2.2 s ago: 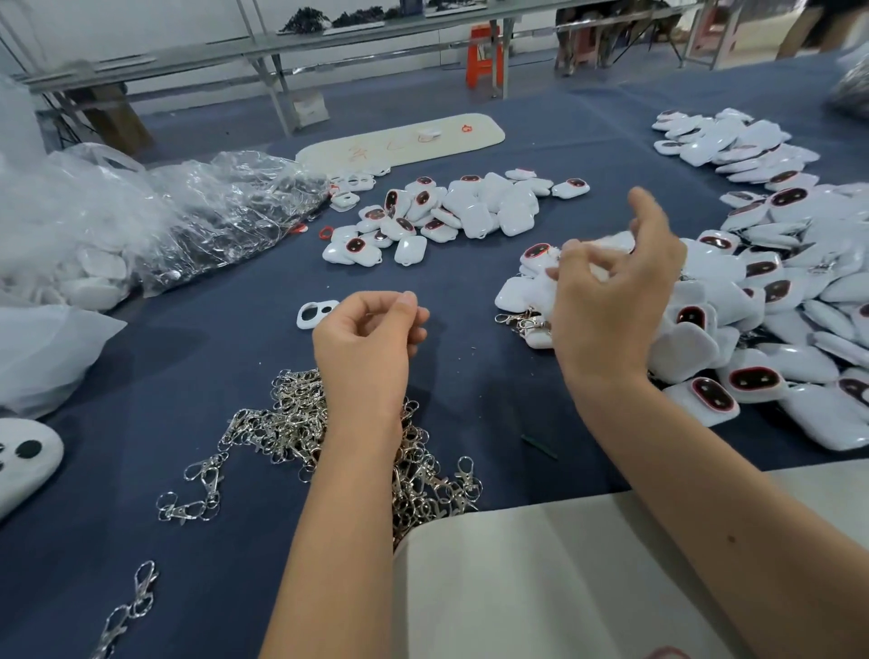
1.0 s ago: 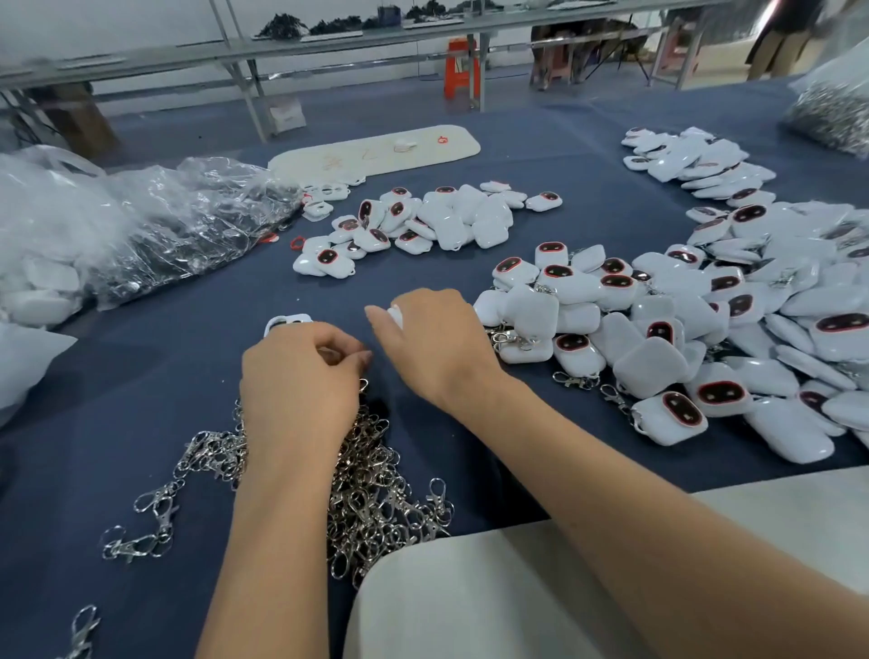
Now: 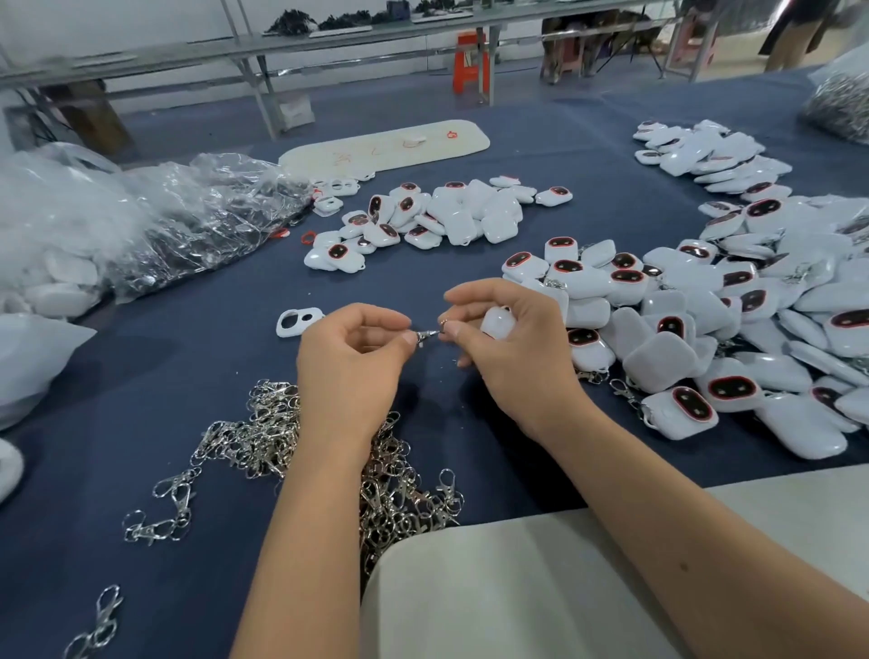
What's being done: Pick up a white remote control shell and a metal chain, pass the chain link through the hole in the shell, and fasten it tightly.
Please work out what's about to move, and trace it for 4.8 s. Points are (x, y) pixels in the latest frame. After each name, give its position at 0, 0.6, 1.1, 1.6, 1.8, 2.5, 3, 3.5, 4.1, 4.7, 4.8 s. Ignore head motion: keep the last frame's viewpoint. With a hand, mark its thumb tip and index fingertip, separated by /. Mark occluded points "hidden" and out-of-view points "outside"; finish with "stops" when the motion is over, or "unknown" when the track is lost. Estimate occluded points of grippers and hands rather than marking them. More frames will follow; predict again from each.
white remote control shell: (497, 323) (488, 326) (488, 330) (485, 330) (486, 330) (492, 343) (493, 340) (488, 319) (481, 323) (483, 330) (481, 332)
metal chain with clasp: (426, 334) (435, 338) (432, 326) (436, 330) (436, 339) (441, 341) (444, 336) (437, 313) (455, 352) (463, 359) (462, 360)
left hand: (410, 336)/(407, 326) (429, 342)/(432, 342) (425, 336)/(433, 334) (427, 334)/(437, 336) (426, 331)/(437, 332) (427, 321)/(442, 323) (430, 312)/(439, 317) (406, 318)/(422, 321) (429, 336)/(443, 345) (431, 350)/(449, 353) (430, 352)/(448, 354)
right hand: (451, 326)/(450, 302) (447, 333)/(449, 291) (443, 325)/(436, 330) (451, 327)/(438, 324) (445, 329)/(434, 329) (448, 323)/(443, 333) (449, 320)/(445, 328) (455, 341)/(471, 302) (477, 300)/(457, 313) (481, 317)/(469, 339) (481, 317)/(474, 340)

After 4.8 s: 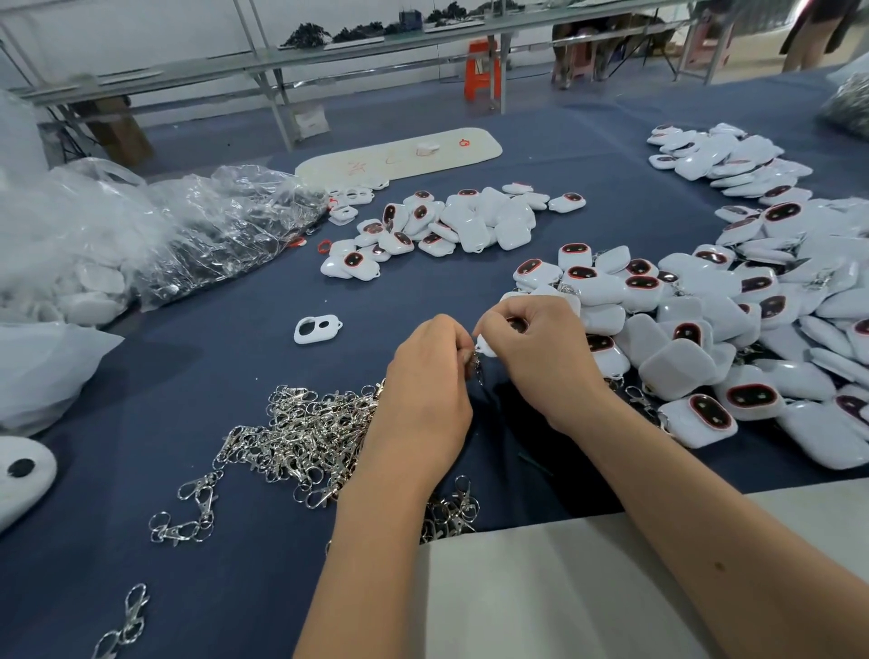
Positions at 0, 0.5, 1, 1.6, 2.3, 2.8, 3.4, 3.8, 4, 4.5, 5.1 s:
white remote control shell: (496, 338) (498, 334) (494, 326) (505, 333) (502, 323) (491, 320) (481, 320) (481, 326) (478, 331) (494, 334) (485, 316)
metal chain with clasp: (477, 367) (478, 359) (481, 343) hidden hidden (467, 342) (457, 339) (457, 342) (456, 351) (462, 354) (474, 346)
left hand: (445, 359)/(463, 360) (456, 339)/(468, 337) (468, 334)/(467, 320) (441, 361)/(473, 359) (461, 341)/(476, 329) (459, 345)/(463, 333) (451, 323)/(450, 322) (448, 324)/(451, 326) (448, 328)/(454, 333) (448, 346)/(455, 352) (453, 332)/(460, 335)
right hand: (495, 323)/(488, 346) (499, 324)/(495, 345) (486, 321)/(473, 327) (497, 320)/(494, 344) (504, 303)/(486, 315) (492, 284)/(476, 305) (484, 289)/(466, 310) (477, 302)/(465, 318) (474, 311)/(464, 322) (485, 315)/(478, 331) (480, 288)/(470, 298)

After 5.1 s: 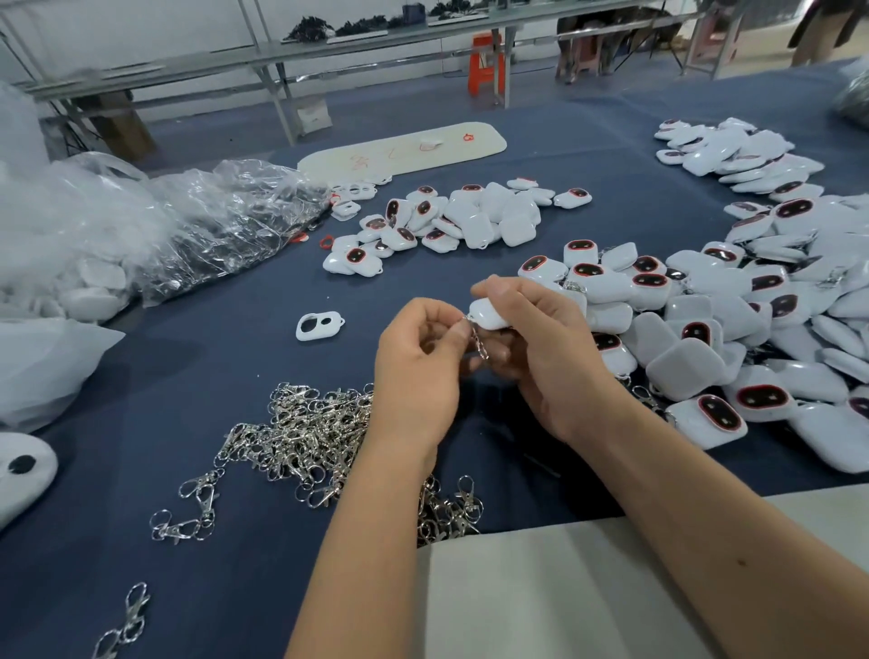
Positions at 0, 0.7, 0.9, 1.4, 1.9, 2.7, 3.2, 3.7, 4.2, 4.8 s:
white remote control shell: (490, 314) (477, 311) (478, 318) (473, 312) (473, 313) (476, 317) (473, 322) (472, 348) (456, 373) (457, 374)
metal chain with clasp: (478, 344) (464, 336) (460, 333) (450, 328) (437, 329) (418, 332) (413, 325) (437, 318) (434, 332) (439, 343)
left hand: (457, 330)/(464, 333) (436, 324)/(451, 317) (428, 339)/(450, 336) (431, 330)/(452, 312) (443, 316)/(441, 307) (432, 321)/(427, 310) (430, 317)/(426, 307) (448, 322)/(448, 306) (450, 337)/(448, 324) (447, 353)/(444, 339)
right hand: (485, 285)/(475, 295) (471, 298)/(464, 303) (457, 319)/(459, 308) (469, 315)/(450, 296) (466, 318)/(455, 299) (464, 318)/(464, 303) (459, 325)/(455, 304) (476, 298)/(446, 316) (462, 335)/(452, 337) (465, 333)/(457, 350)

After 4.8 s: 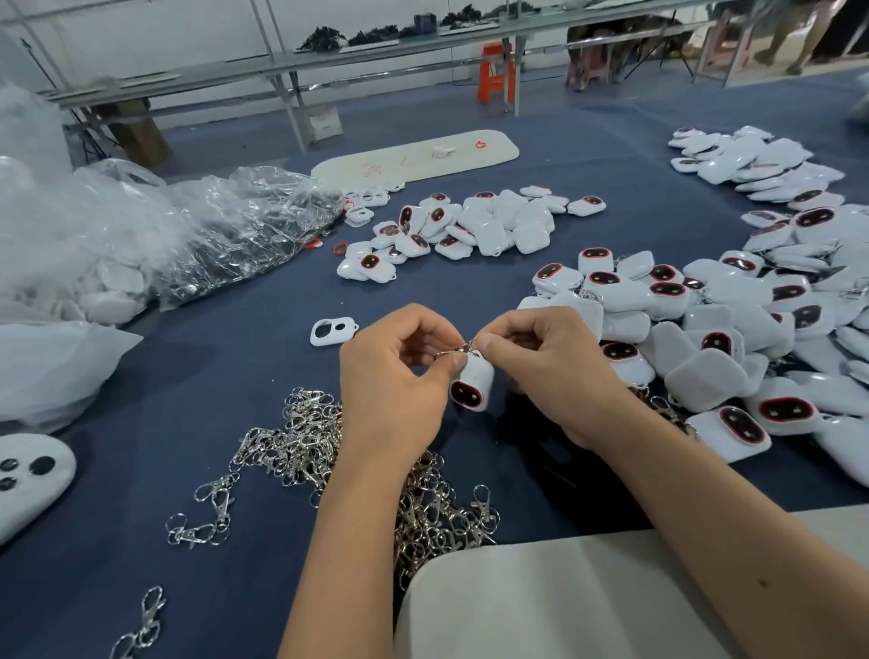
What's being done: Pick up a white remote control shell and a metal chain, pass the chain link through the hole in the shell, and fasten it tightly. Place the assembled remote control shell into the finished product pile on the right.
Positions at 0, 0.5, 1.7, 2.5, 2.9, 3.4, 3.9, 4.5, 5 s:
white remote control shell: (376, 266) (376, 266) hidden (496, 388) (513, 368) (522, 356) (525, 357) (528, 360) (521, 358)
metal chain with clasp: hidden hidden (404, 390) (457, 341) (460, 336) (473, 350) (474, 352) (471, 350) (473, 362)
left hand: (462, 360)/(461, 347) (463, 359)/(471, 345) (411, 386)/(399, 383) (444, 344)/(456, 331) (439, 335)/(454, 325) (464, 352)/(469, 346) (466, 346)/(468, 347) stops
right hand: (481, 341)/(472, 357) (487, 334)/(475, 345) (397, 309)/(381, 279) (462, 343)/(457, 366) (477, 334)/(475, 336) (484, 345)/(473, 341) (487, 344)/(478, 341) (485, 338)/(483, 326) (481, 343)/(473, 347)

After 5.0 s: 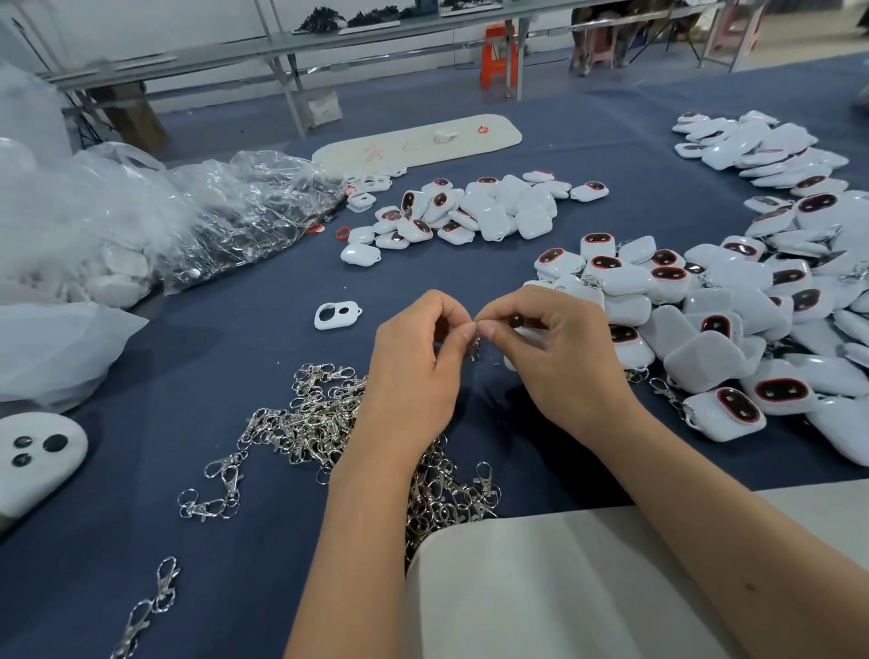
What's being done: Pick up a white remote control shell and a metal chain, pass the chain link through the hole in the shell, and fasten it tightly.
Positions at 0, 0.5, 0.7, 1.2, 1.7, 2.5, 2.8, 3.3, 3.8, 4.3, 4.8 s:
white remote control shell: (523, 340) (521, 344) (521, 346) (522, 341) (517, 327) (512, 321) (512, 321) (515, 315) (516, 313) (503, 314) (512, 306)
metal chain with clasp: (475, 344) (491, 317) (490, 322) (486, 327) (473, 335) (495, 359) (496, 359) (486, 333) (497, 335) (487, 353) (481, 334)
left hand: (464, 325)/(470, 334) (476, 308)/(488, 311) (475, 307)/(488, 313) (468, 305)/(476, 315) (455, 326)/(467, 335) (477, 363)/(488, 367) (478, 363)/(489, 364) (476, 336)/(483, 342) (480, 339)/(488, 329) (464, 349)/(476, 349) (475, 331)/(458, 312)
right hand: (484, 325)/(476, 329) (498, 301)/(486, 306) (495, 303)/(485, 308) (495, 312)/(486, 314) (526, 294)/(484, 300) (511, 303)/(505, 307) (510, 307)/(498, 304) (516, 297)/(509, 303) (517, 293)/(511, 299) (494, 305)/(497, 300) (514, 286)/(510, 293)

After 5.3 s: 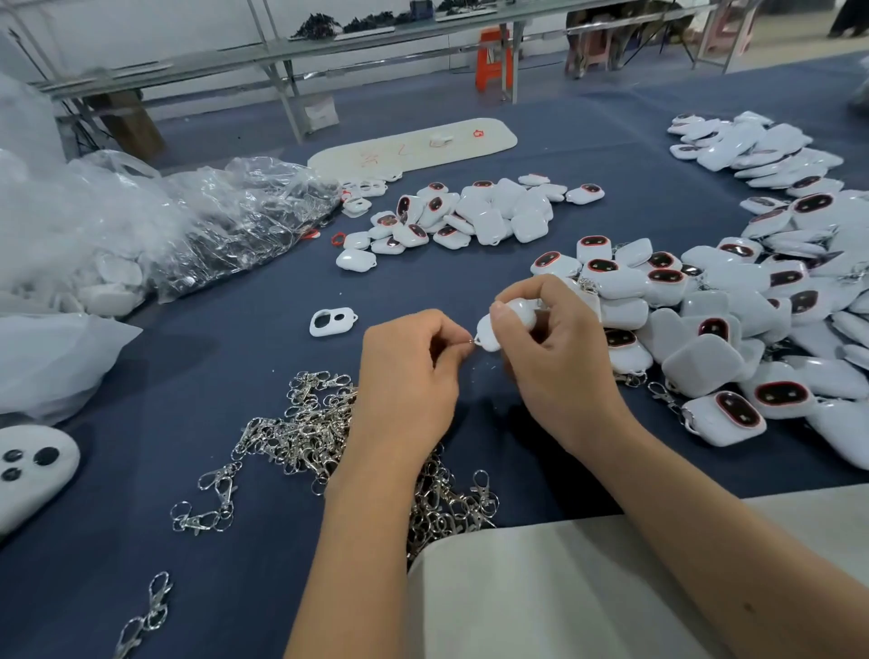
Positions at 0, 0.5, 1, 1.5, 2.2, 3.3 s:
white remote control shell: (504, 325) (500, 305) (500, 329) (504, 303) (500, 315) (519, 314)
metal chain with clasp: (471, 344) (471, 302) (468, 346) (474, 308) (465, 325) (547, 299)
left hand: (462, 346)/(472, 347) (471, 317)/(463, 305) (448, 345)/(469, 346) (471, 324)/(476, 310) (459, 330)/(468, 324) (519, 363)/(508, 353)
right hand: (501, 304)/(504, 312) (505, 288)/(506, 297) (494, 308)/(504, 315) (509, 291)/(503, 290) (498, 304)/(501, 298) (627, 241)/(649, 208)

